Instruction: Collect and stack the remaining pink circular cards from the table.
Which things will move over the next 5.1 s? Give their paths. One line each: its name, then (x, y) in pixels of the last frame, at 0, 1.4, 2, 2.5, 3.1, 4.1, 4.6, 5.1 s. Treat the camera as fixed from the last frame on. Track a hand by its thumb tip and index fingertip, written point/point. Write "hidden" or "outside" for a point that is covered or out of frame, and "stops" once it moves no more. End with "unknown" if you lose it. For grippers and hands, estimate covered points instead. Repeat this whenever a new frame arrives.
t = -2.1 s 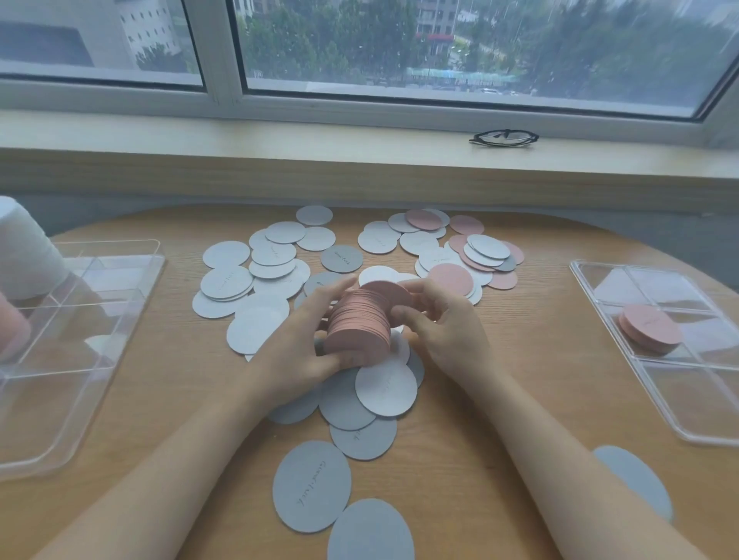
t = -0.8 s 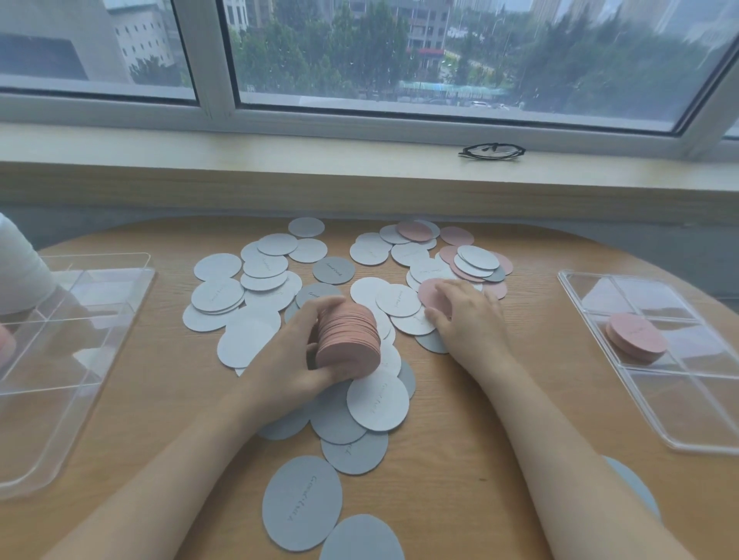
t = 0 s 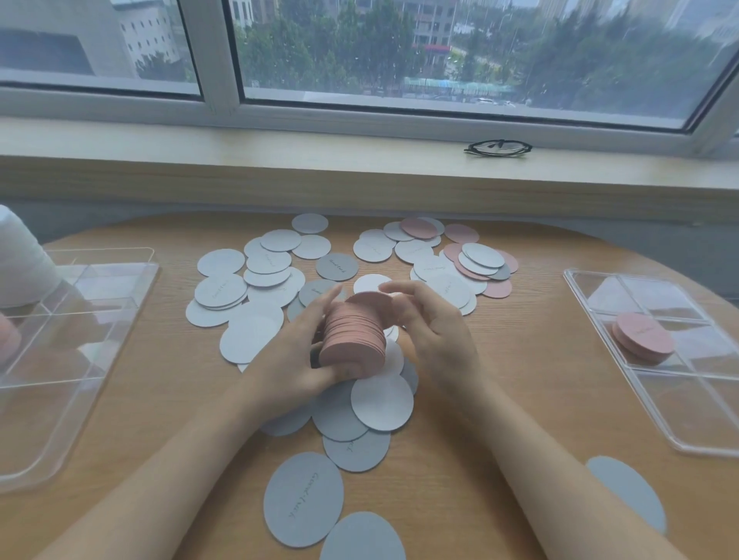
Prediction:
pink round card: (497, 288) (499, 289) (420, 301) hidden hidden hidden hidden hidden
pink round card: (470, 270) (470, 270) (470, 270) (470, 270) (455, 263) (386, 297) (375, 311) (364, 311)
gray round card: (500, 272) (500, 272) (500, 272) (500, 272) hidden (407, 320) (398, 334) (402, 331)
left hand: (364, 372)/(347, 284) (367, 378)/(347, 304) (367, 381)/(347, 304) (366, 377)/(339, 283) (363, 379)/(351, 297) (365, 378)/(349, 294) (365, 380)/(351, 294) (364, 379)/(347, 300)
right hand: (396, 299)/(379, 291) (487, 295)/(505, 282) (439, 304)/(431, 280) (375, 312)/(357, 301) (451, 274)/(461, 252) (403, 279)/(403, 279) (389, 285)/(395, 305) (400, 302)/(389, 294)

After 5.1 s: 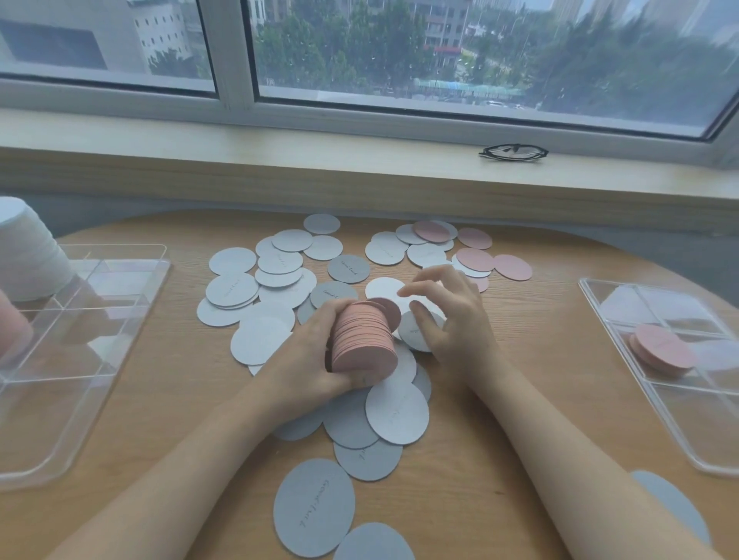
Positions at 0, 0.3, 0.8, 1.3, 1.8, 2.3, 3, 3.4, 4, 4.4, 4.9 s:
pink round card: (513, 267) (513, 267) (508, 275) (505, 282) (505, 321) (392, 310) hidden hidden hidden hidden hidden
pink round card: (476, 260) (476, 260) (476, 258) (500, 278) (515, 310) (400, 304) hidden hidden hidden hidden hidden
pink round card: (477, 283) (477, 283) (477, 283) (477, 283) (477, 283) (477, 283) (477, 283) (478, 283) (451, 274) (377, 308) hidden
white round card: hidden hidden (469, 265) (469, 265) (469, 265) (469, 265) (469, 265) (469, 265) (430, 289) (463, 286) (463, 286)
left hand: (379, 380)/(363, 300) (380, 377)/(356, 284) (373, 375)/(362, 295) (375, 375)/(362, 294) (374, 378)/(361, 297) (372, 381)/(367, 302) (379, 382)/(362, 285) (381, 384)/(364, 288) (381, 385)/(368, 291) (381, 382)/(358, 289) (383, 376)/(357, 282)
right hand: (415, 303)/(404, 295) (392, 314)/(379, 296) (480, 268)/(491, 250) (507, 283)/(508, 285) (500, 317)/(513, 297) (394, 302)/(386, 287) (455, 272)/(473, 267) (468, 276)/(485, 277) (471, 275)/(474, 257) (385, 317)/(372, 298) (383, 323)/(369, 285)

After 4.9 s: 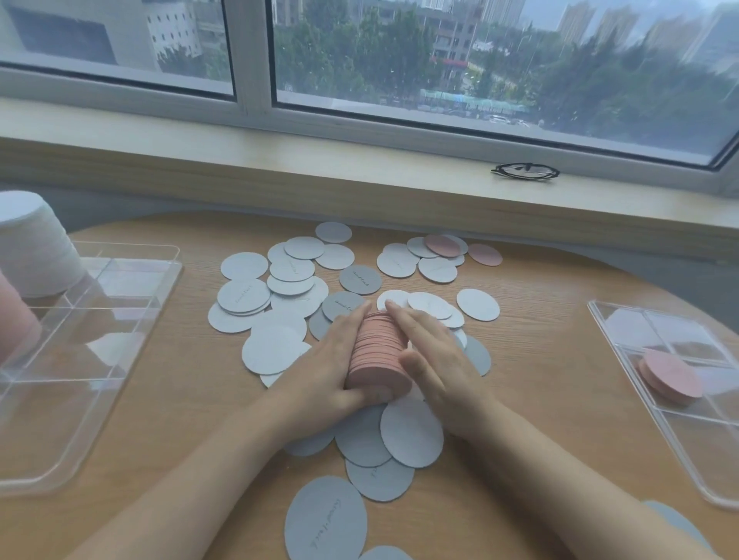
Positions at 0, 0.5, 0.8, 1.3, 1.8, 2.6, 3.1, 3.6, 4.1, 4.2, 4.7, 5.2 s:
stack of pink round cards: (379, 356) (376, 345) (375, 347) (372, 344) (372, 344) (371, 351) (370, 347) (369, 344) (372, 347) stops
pink round card: (485, 254) (481, 252) (477, 263) (437, 240) (441, 240) (380, 313) hidden hidden hidden hidden hidden hidden
pink round card: (442, 245) (442, 245) (442, 245) (442, 245) (442, 245) (442, 245) (442, 245) (436, 244) (415, 274) (400, 300) hidden hidden
right hand: (403, 341)/(386, 300) (465, 262)/(483, 245) (473, 259)/(483, 261) (441, 237)/(447, 239) (463, 239)/(459, 242) (405, 320)/(385, 301) (383, 292)/(364, 277) (430, 254)/(437, 241) (434, 264)/(420, 261) (421, 288)/(404, 283) (376, 366)/(386, 292) (358, 376)/(383, 299)

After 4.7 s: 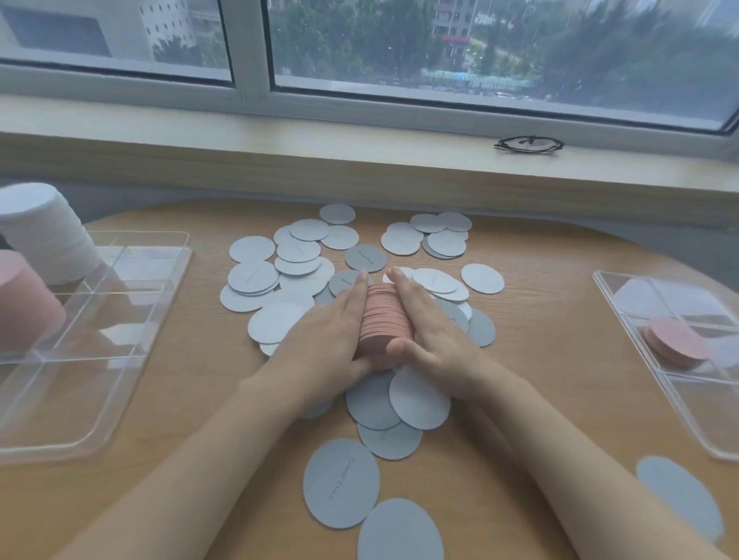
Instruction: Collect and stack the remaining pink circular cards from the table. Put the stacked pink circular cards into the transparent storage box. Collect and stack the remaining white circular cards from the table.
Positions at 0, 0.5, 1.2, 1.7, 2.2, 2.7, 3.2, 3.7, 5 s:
stack of pink round cards: (383, 320) (381, 317) (247, 406) (251, 406) (174, 358) (83, 296) (88, 312) stops
stack of white round cards: hidden hidden (252, 345) (252, 345) (252, 345) (252, 345) (252, 345) (252, 345) (278, 326)
left hand: (400, 353)/(368, 264) (394, 360)/(371, 260) (269, 468)/(207, 345) (269, 461)/(218, 352) (127, 396)/(95, 325) (19, 286)/(37, 258) (49, 313)/(34, 280) (303, 504)/(310, 449) (300, 361)/(275, 315)
right hand: (384, 334)/(391, 268) (367, 346)/(389, 274) (218, 463)/(240, 340) (268, 447)/(247, 364) (190, 361)/(196, 316) (87, 257)/(65, 248) (120, 259)/(125, 241) (346, 416)/(340, 398) (399, 391)/(405, 341)

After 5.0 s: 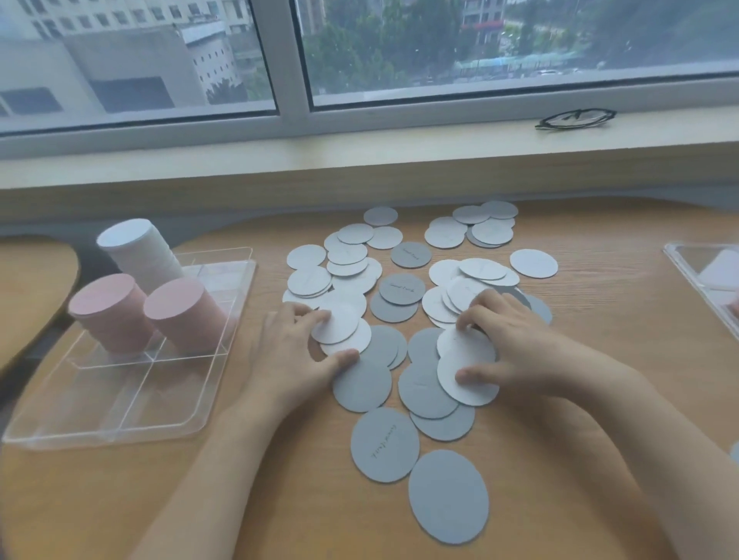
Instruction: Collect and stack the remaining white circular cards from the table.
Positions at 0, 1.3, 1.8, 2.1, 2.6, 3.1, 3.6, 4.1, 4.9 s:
stack of white round cards: (335, 322) (364, 319) (424, 340) (423, 338) (415, 336) (417, 337) (417, 337) (411, 336) (419, 335)
white round card: (468, 376) (457, 334) (450, 333) hidden hidden hidden hidden hidden hidden
white round card: hidden hidden (487, 264) (487, 264) (487, 264) (486, 270) (486, 278) (452, 295) hidden
left hand: (356, 351)/(331, 312) (344, 301)/(344, 331) (427, 353)/(432, 327) (408, 346)/(427, 317) (401, 341)/(417, 331) (405, 340)/(420, 332) (409, 340)/(421, 333) (397, 337)/(403, 298) (403, 343)/(420, 318)
right hand: (453, 377)/(455, 329) (452, 329)/(453, 311) (442, 336)/(457, 310) (422, 354)/(413, 304) (452, 303)/(472, 279) (484, 302)/(479, 279) (500, 301)/(489, 287) (457, 296)/(447, 282) (422, 320)/(415, 281)

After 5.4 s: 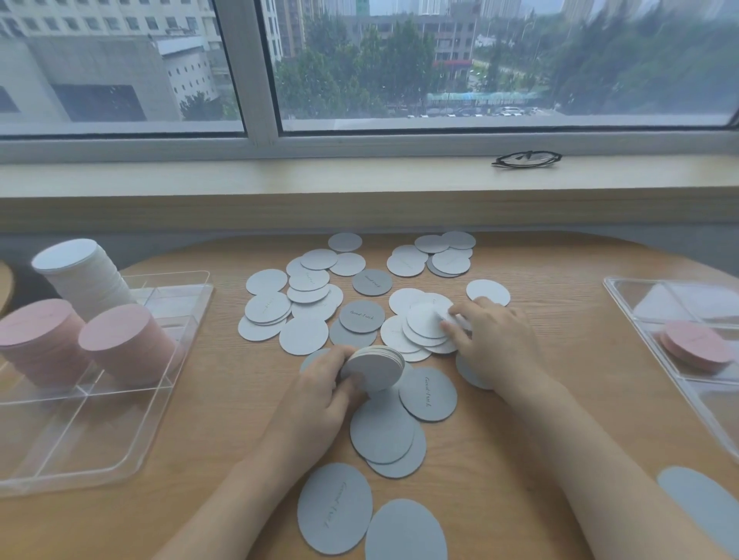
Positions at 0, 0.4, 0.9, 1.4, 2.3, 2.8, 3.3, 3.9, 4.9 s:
white round card: (458, 319) (396, 340) hidden hidden hidden hidden hidden hidden hidden
white round card: (428, 320) (428, 320) (428, 320) (421, 325) (398, 321) (386, 349) hidden hidden hidden
white round card: hidden hidden hidden hidden hidden hidden hidden (430, 342) (395, 352)
left hand: (358, 375)/(370, 367) (355, 374)/(370, 355) (356, 373)/(371, 344) (358, 374)/(368, 365) (356, 374)/(368, 353) (353, 372)/(356, 356) (360, 377)/(367, 352) (361, 378)/(362, 359) (362, 377)/(363, 365)
right hand: (447, 316)/(454, 312) (400, 335)/(397, 330) (360, 380)/(361, 311) (421, 342)/(428, 317) (411, 330)/(408, 326) (391, 348)/(389, 350) (404, 331)/(386, 322) (425, 351)/(426, 309) (387, 340)/(379, 335)

